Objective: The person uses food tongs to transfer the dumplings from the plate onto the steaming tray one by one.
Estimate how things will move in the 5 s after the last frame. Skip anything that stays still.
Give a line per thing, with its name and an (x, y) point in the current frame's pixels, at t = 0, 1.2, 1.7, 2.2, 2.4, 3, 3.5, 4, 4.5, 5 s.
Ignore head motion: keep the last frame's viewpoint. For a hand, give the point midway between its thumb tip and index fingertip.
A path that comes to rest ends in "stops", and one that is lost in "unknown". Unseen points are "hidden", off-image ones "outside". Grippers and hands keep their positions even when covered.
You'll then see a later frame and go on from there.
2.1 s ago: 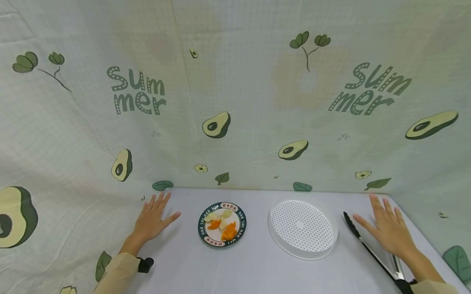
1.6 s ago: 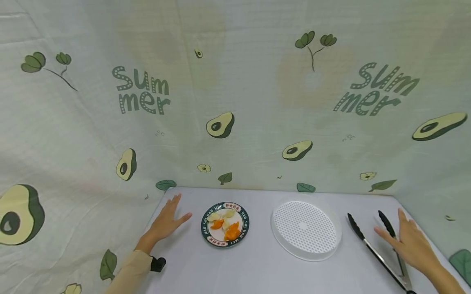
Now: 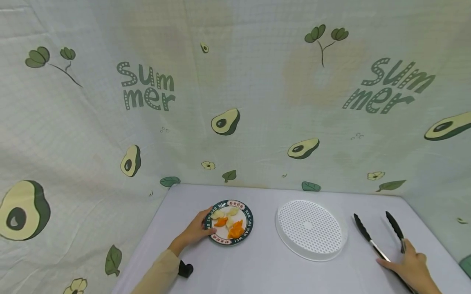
black-tipped metal food tongs: (390, 249) hidden (379, 238) (343, 241) (327, 240) (286, 241) (275, 240) (266, 236) (262, 235) (261, 234)

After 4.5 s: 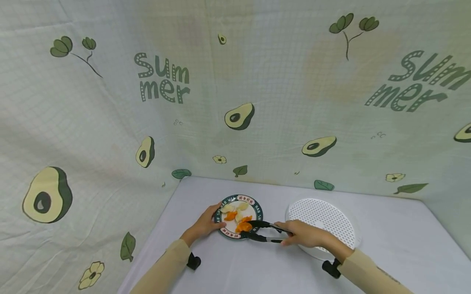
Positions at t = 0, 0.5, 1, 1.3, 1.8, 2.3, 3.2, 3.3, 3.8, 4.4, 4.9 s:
black-tipped metal food tongs: (274, 234) (273, 232) (272, 233) (272, 233) (274, 230) (291, 222) (344, 217) (344, 217) (344, 218) (350, 218) (335, 215)
orange dumpling: (244, 228) (242, 228) (242, 227) (242, 227) (244, 222) (259, 211) (314, 201) (316, 201) stops
right hand: (279, 237) (277, 236) (275, 237) (275, 238) (278, 235) (298, 227) (353, 223) (354, 223) (354, 223) (361, 223) (345, 219)

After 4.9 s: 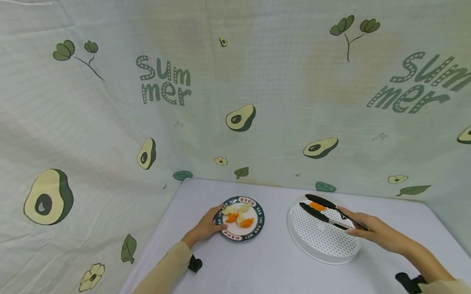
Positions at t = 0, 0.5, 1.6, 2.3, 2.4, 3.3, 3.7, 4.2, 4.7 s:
black-tipped metal food tongs: (337, 217) (303, 223) (279, 225) (276, 226) (276, 225) (289, 222) (316, 219) (338, 222) (337, 224)
orange dumpling: (247, 223) (247, 223) (247, 223) (244, 225) (244, 225) (258, 214) (282, 205) (305, 207) (306, 210)
right hand: (347, 221) (311, 226) (281, 229) (278, 231) (278, 231) (296, 227) (324, 223) (346, 228) (345, 230)

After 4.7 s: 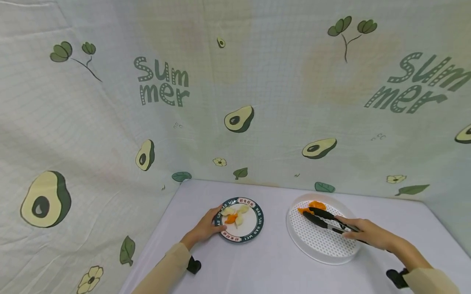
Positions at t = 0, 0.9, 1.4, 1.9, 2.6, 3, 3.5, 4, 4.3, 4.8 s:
black-tipped metal food tongs: (336, 225) (339, 222) (326, 218) (297, 213) (275, 210) stops
right hand: (344, 230) (347, 227) (334, 222) (304, 217) (280, 213) (275, 212) (272, 213) (272, 214) (272, 214) (276, 214)

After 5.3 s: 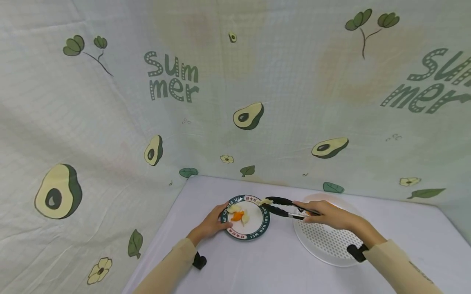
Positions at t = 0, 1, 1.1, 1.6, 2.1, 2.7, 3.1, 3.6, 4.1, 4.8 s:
black-tipped metal food tongs: (296, 211) (341, 227) (342, 229) (341, 235) (341, 236) (341, 233) (331, 236) (304, 238) (275, 239) (264, 240)
pale white dumpling: (264, 202) (306, 212) (307, 215) (307, 222) stops
right hand: (302, 214) (349, 231) (350, 234) (349, 241) (351, 242) (351, 238) (339, 241) (309, 243) (279, 246) (267, 245)

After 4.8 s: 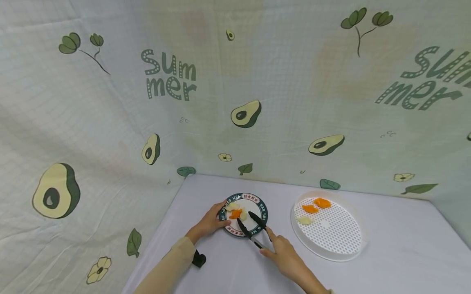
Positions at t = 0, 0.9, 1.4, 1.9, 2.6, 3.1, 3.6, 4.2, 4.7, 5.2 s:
black-tipped metal food tongs: (263, 237) (263, 236) (267, 236) (285, 234) (317, 232) (342, 236) (348, 240) (347, 240) (348, 238) (337, 231)
pale white dumpling: (244, 216) (245, 216) (246, 213) (261, 208) (294, 204) (319, 204) (326, 212) stops
right hand: (266, 241) (265, 243) (269, 240) (287, 240) (321, 239) (348, 241) (355, 244) (353, 245) (355, 243) (344, 236)

